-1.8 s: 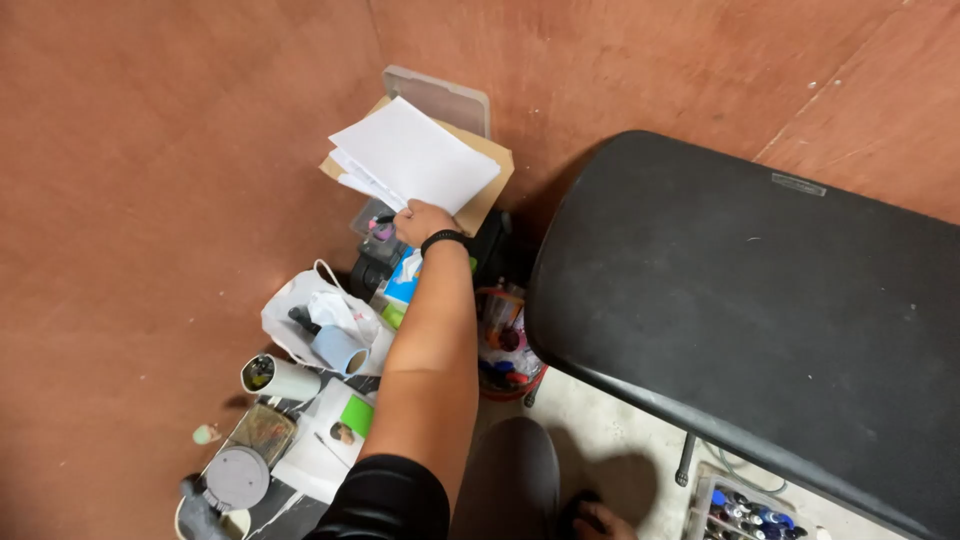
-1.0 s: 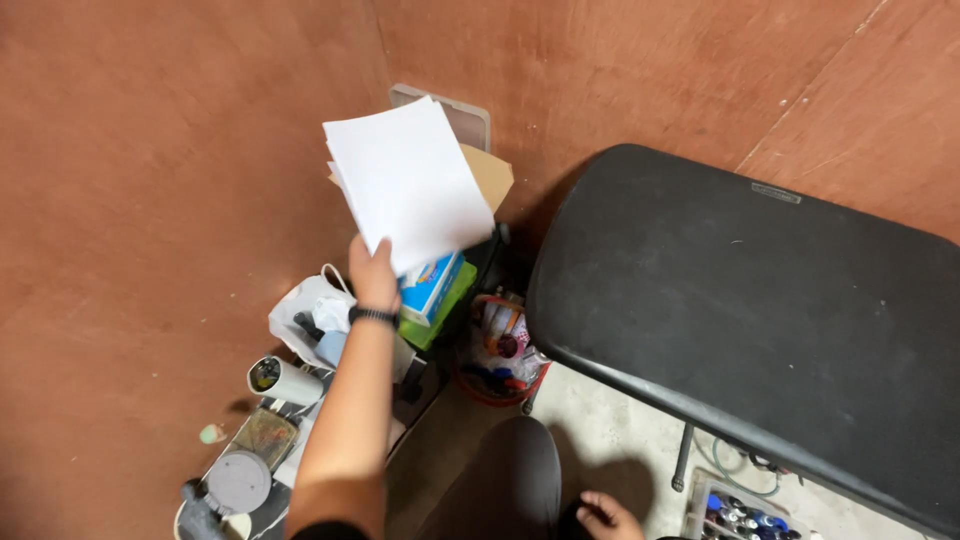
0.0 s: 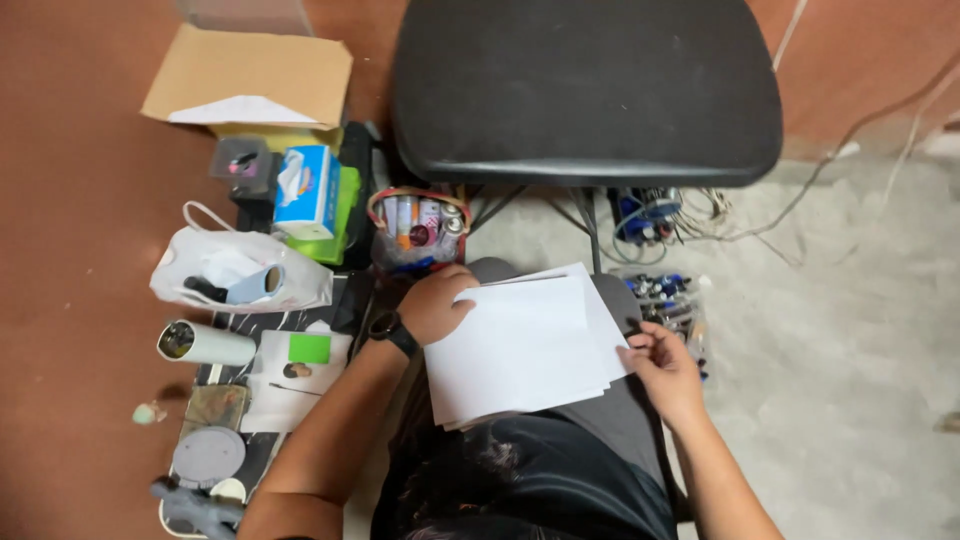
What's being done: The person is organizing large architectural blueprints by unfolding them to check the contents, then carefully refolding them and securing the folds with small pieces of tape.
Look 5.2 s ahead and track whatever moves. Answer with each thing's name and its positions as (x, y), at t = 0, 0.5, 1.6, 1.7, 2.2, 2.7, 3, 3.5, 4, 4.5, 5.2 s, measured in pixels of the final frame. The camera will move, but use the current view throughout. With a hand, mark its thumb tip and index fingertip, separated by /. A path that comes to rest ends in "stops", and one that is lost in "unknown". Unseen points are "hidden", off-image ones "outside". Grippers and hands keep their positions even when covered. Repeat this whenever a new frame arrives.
stack of white papers: (522, 345) (501, 338) (518, 346) (518, 349) (511, 338) (524, 340) (517, 354) (516, 316) (518, 334) (521, 331) (509, 350)
left hand: (473, 302)/(479, 287) (389, 289)/(395, 281) (427, 256)/(430, 255) (432, 255)/(436, 255) (453, 265)/(458, 265) (407, 268)/(422, 272) (436, 258)/(445, 260) (438, 267)/(447, 255) (453, 258)/(464, 230) (433, 249)/(445, 263) (404, 269)/(421, 268)
right hand: (629, 358)/(642, 327) (562, 312)/(561, 288) (487, 309)/(489, 267) (477, 308)/(479, 274) (506, 264)/(479, 240) (637, 215)/(561, 217) (502, 335)/(459, 242) (523, 363)/(514, 317) (497, 409)/(490, 370) (593, 381)/(537, 299) (479, 436)/(500, 331)

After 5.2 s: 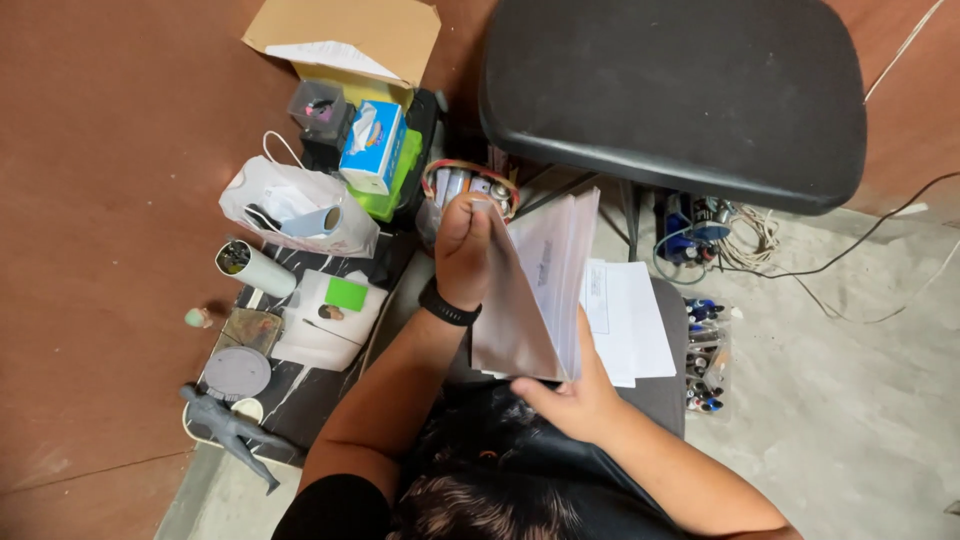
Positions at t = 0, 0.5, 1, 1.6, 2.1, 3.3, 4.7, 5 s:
stack of white papers: (562, 307) (586, 308) (591, 310) (591, 310) (583, 303) (580, 315) (577, 328) (577, 330)
large creased blueprint sheet: hidden hidden hidden hidden hidden (457, 239) (356, 241) (299, 213)
left hand: (480, 211)/(493, 216) (510, 301)/(525, 311) (535, 315)/(544, 328) (534, 320)/(545, 333) (520, 254)/(479, 194) (445, 280)/(454, 263) (377, 303)/(360, 301) (294, 277)/(274, 249)
right hand: (519, 381)/(555, 290) (544, 392)/(566, 360) (545, 387)/(568, 363) (547, 380)/(563, 353) (547, 327)/(557, 294) (496, 335)/(496, 282) (605, 281)/(608, 282) (605, 282)/(604, 276)

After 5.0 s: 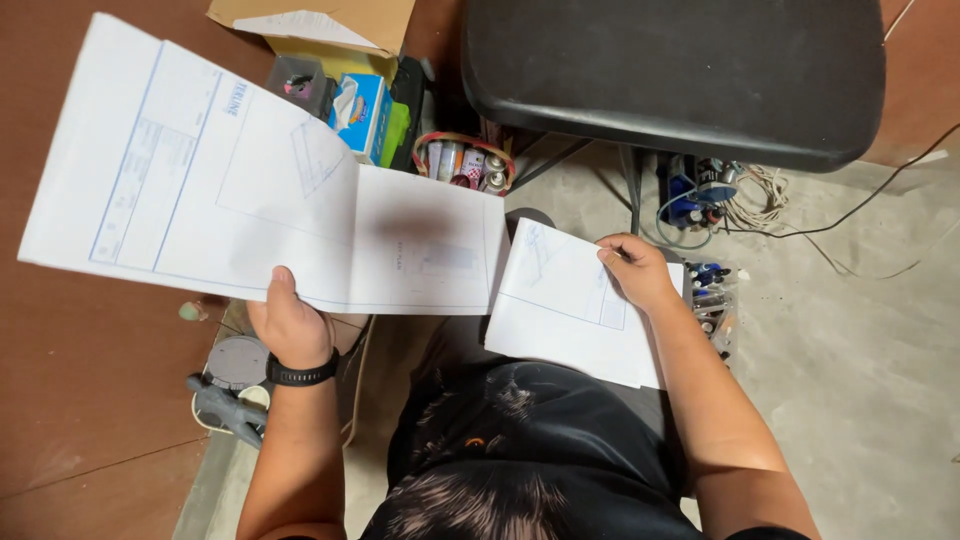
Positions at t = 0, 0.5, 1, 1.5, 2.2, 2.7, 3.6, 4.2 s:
stack of white papers: (573, 305) (571, 304) (595, 302) (537, 181) (449, 206) (477, 247) (499, 262) (496, 280)
large creased blueprint sheet: (270, 202) (215, 152) (371, 192) (434, 165) hidden hidden hidden hidden
left hand: (272, 270)/(247, 242) (173, 240)/(105, 194) (344, 243)/(335, 226) (405, 212)/(436, 195) (392, 209)/(400, 209) (420, 231)/(430, 229) (451, 251)/(466, 256) (436, 247)/(452, 259)
right hand: (600, 253)/(598, 247) (560, 266)/(569, 235) (612, 264)/(603, 241) (593, 191)/(588, 167) (535, 277)/(536, 205) (514, 257)/(516, 233) (604, 188)/(590, 171) (574, 220)/(566, 194)

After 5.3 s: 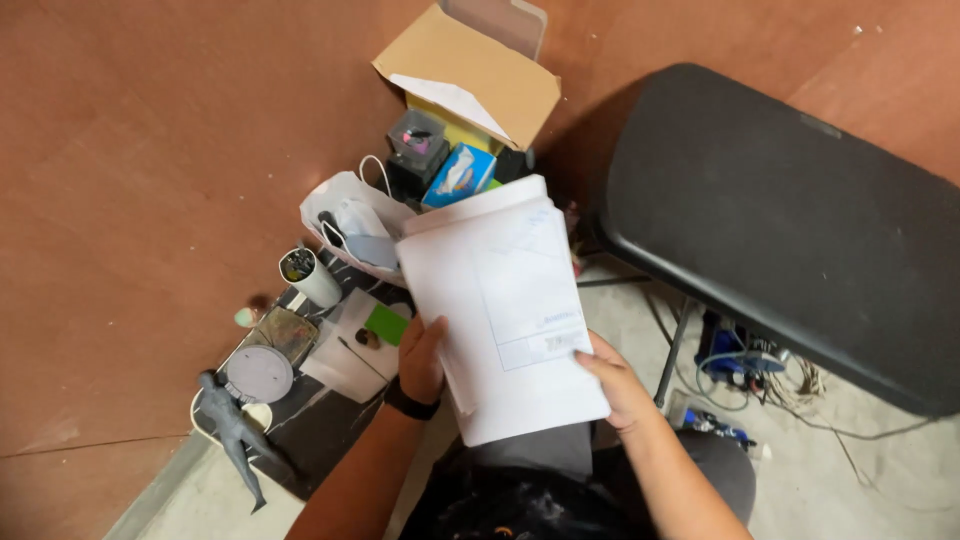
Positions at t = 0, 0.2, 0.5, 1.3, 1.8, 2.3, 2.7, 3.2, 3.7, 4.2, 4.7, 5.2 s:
stack of white papers: (502, 315) (470, 279) (471, 280) (471, 39) (479, 67) stops
large creased blueprint sheet: hidden hidden hidden (470, 311) (475, 260) (581, 225) (685, 287) (731, 301) (777, 268) (807, 321) (833, 324) (813, 311)
folded blueprint sheets: hidden hidden hidden hidden hidden hidden hidden (651, 193) (618, 245) (563, 249) (572, 462) (574, 469)
left hand: (445, 314)/(449, 294) (415, 314)/(411, 291) (429, 326)/(431, 303) (463, 372)/(459, 352) (447, 308)/(443, 292) (494, 209)/(458, 159) (609, 192)/(606, 166) (585, 196)/(626, 178) (609, 233)/(587, 209) (518, 208)/(517, 181) (546, 433)/(550, 433) (524, 470)/(530, 452)
right hand: (574, 351)/(563, 322) (617, 339)/(541, 296) (514, 326)/(518, 306) (520, 71)/(541, 56) (531, 264)/(521, 259) (638, 324)/(642, 316) (634, 431)/(684, 360) (796, 323)/(788, 329) (839, 315)/(835, 312) (937, 357)/(959, 386) outside outside

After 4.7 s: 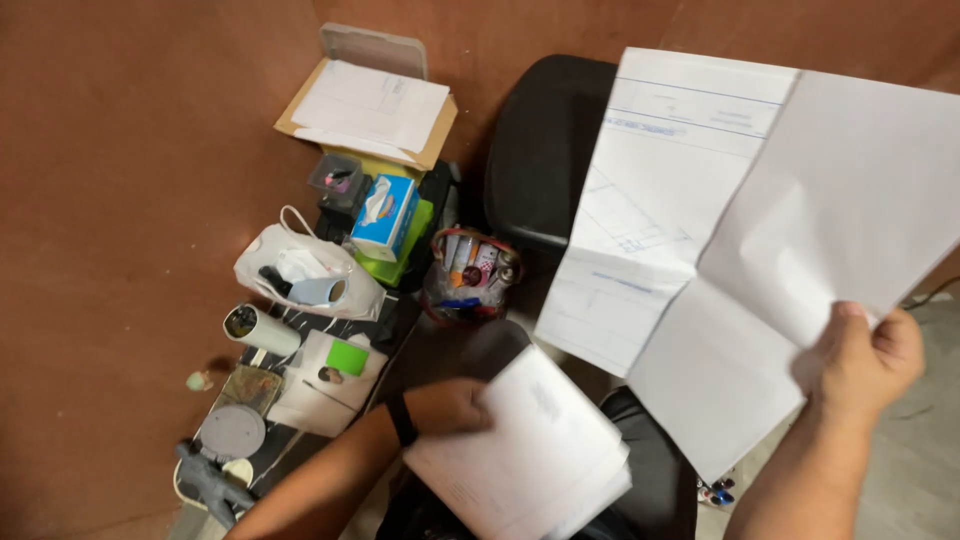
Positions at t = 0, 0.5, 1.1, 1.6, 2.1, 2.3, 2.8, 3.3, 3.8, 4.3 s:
large creased blueprint sheet: (720, 262) (718, 255) (733, 254) (723, 245) (659, 258) (655, 268) (691, 214) (674, 267) (667, 252) (667, 252)
folded blueprint sheets: (522, 447) (516, 452) (352, 104) (365, 96) stops
left hand: (488, 424)/(494, 424) (464, 463)/(473, 446) (346, 129)/(297, 127) (586, 207)/(554, 160) (573, 187)/(564, 180) (570, 202)/(567, 198) (543, 152)/(544, 150) (594, 201)/(607, 177) (631, 405)/(678, 348) (633, 373)/(669, 354)
right hand: (849, 306)/(857, 311) (865, 310)/(875, 332) (857, 318)/(874, 328) (866, 306)/(869, 313) (658, 237)/(715, 197) (658, 227)/(696, 197) (899, 258)/(893, 251) (848, 302)/(846, 302) (856, 309)/(859, 303) (857, 312)/(860, 306)

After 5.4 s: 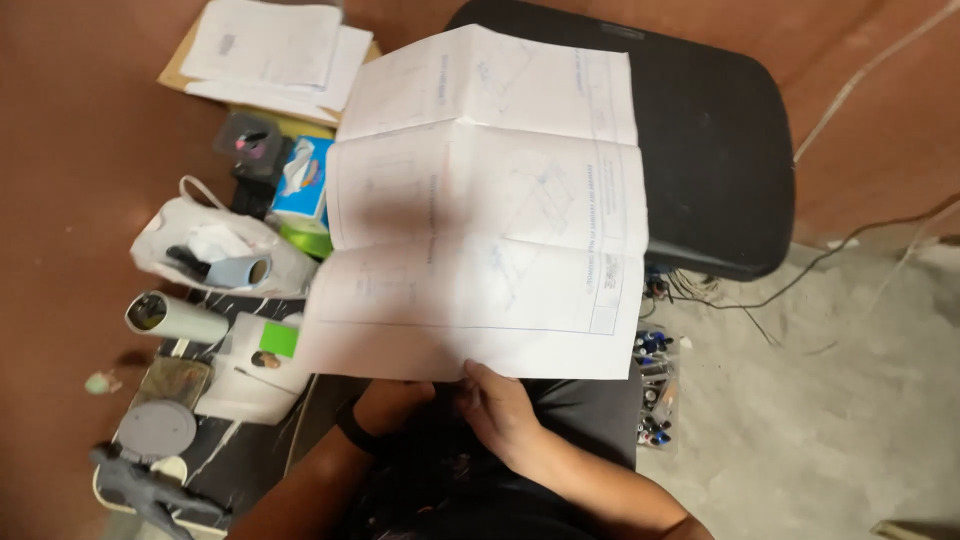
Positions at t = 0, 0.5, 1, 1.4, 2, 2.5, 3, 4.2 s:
large creased blueprint sheet: (483, 213) (463, 227) (435, 196) (531, 185) (541, 215) (543, 224) (542, 229) (543, 232)
left hand: (431, 387)/(440, 353) (351, 301)/(350, 289) (274, 212)/(261, 190) (346, 130)/(357, 135) (367, 225)/(368, 215) (365, 242)/(372, 236) (363, 241)/(371, 235) (404, 232)/(392, 188)
right hand: (468, 362)/(468, 363) (591, 284)/(549, 260) (601, 219)/(610, 211) (679, 295)/(686, 282) (699, 345)/(692, 338) (663, 369)/(670, 367) (667, 373)/(668, 373) (668, 375)/(668, 376)

